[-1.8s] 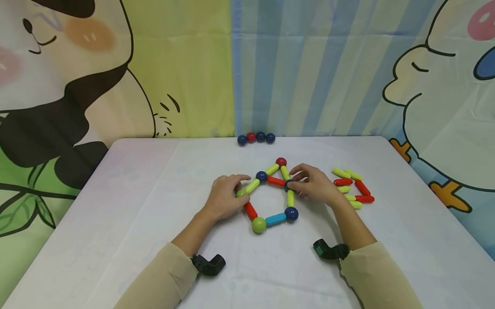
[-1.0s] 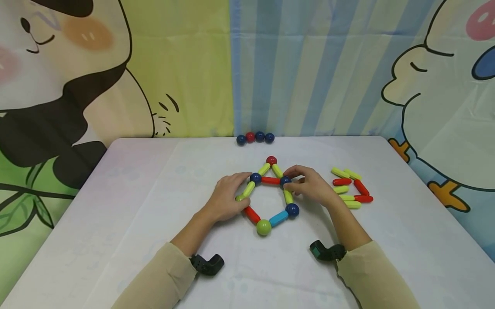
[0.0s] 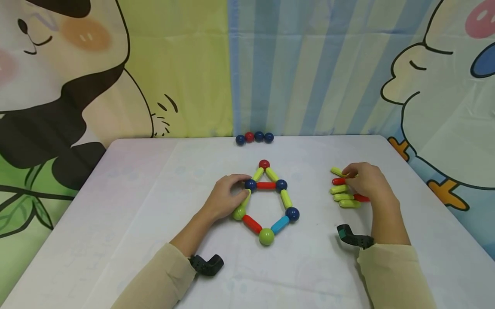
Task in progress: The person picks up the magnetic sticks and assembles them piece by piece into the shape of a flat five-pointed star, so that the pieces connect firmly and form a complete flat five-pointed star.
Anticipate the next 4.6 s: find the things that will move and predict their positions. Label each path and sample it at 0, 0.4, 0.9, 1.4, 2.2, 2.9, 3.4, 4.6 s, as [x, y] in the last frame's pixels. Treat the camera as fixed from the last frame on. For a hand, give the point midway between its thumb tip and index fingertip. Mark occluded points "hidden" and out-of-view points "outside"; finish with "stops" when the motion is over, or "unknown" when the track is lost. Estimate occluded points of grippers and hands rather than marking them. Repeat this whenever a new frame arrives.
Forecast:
red magnetic stick: [340, 181] [337, 180] [321, 172] [302, 184] [295, 188] stops
yellow-green magnetic stick: [339, 189] [339, 189] [339, 189] [339, 189] [339, 189] [339, 189] [339, 189] [326, 179]
right hand: [343, 180] [338, 183] [320, 175] [303, 188] [298, 189] [317, 177] [333, 178] [321, 180]

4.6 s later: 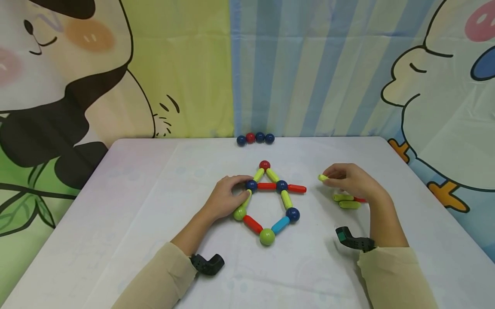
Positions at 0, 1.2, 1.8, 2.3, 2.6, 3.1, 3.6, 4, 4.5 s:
yellow-green magnetic stick: [326, 179] [305, 206] stops
right hand: [321, 181] [300, 209] [306, 201] [301, 177] [294, 157] [277, 144] [274, 140] [270, 139] [269, 142]

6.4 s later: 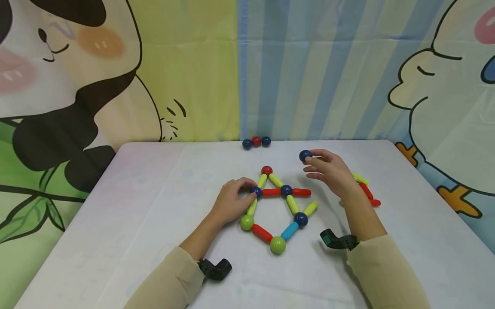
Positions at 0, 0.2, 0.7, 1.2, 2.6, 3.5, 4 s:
red magnetic stick: [302, 192] [302, 192] [302, 192] [302, 192] [302, 192] [292, 182] [289, 179]
yellow-green magnetic stick: [311, 209] [311, 209] [311, 209] [311, 209] [311, 209] [304, 190] [302, 187]
dark blue magnetic ball: [306, 156] [309, 163] [319, 175] [318, 192] [318, 197] [304, 178] [301, 175]
left hand: [254, 190] [254, 190] [254, 191] [254, 190] [254, 190] [249, 191] [246, 181]
right hand: [306, 155] [310, 161] [318, 174] [317, 192] [315, 201] [304, 190] [302, 192]

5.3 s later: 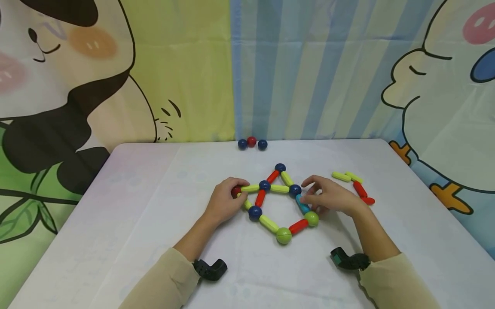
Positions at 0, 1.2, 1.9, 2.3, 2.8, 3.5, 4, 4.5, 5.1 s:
yellow-green magnetic stick: hidden hidden hidden hidden [345, 200] [335, 186] [314, 188] [307, 192] [308, 193]
left hand: [245, 190] [259, 200] stops
right hand: [299, 195] [295, 197] [293, 197] [307, 189] [344, 198] [333, 189] [311, 190] [306, 194] [329, 196]

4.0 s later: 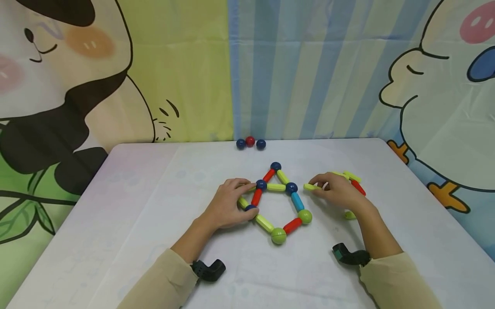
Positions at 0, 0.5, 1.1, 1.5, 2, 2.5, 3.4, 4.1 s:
yellow-green magnetic stick: [350, 215] [350, 215] [350, 215] [350, 215] [353, 214] [346, 208] [319, 208] [313, 206]
right hand: [310, 190] [304, 193] [327, 196] [342, 204] [351, 216] [343, 210] [316, 209] [316, 201]

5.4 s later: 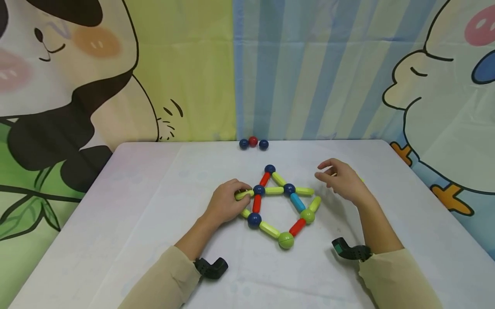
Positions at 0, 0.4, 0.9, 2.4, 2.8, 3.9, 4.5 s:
dark blue magnetic ball: [264, 145] [264, 145] [264, 145] [269, 140] [275, 139] [308, 167] [322, 190]
right hand: [315, 173] [295, 151] [270, 141] [266, 139] [271, 138] [304, 167] [319, 189]

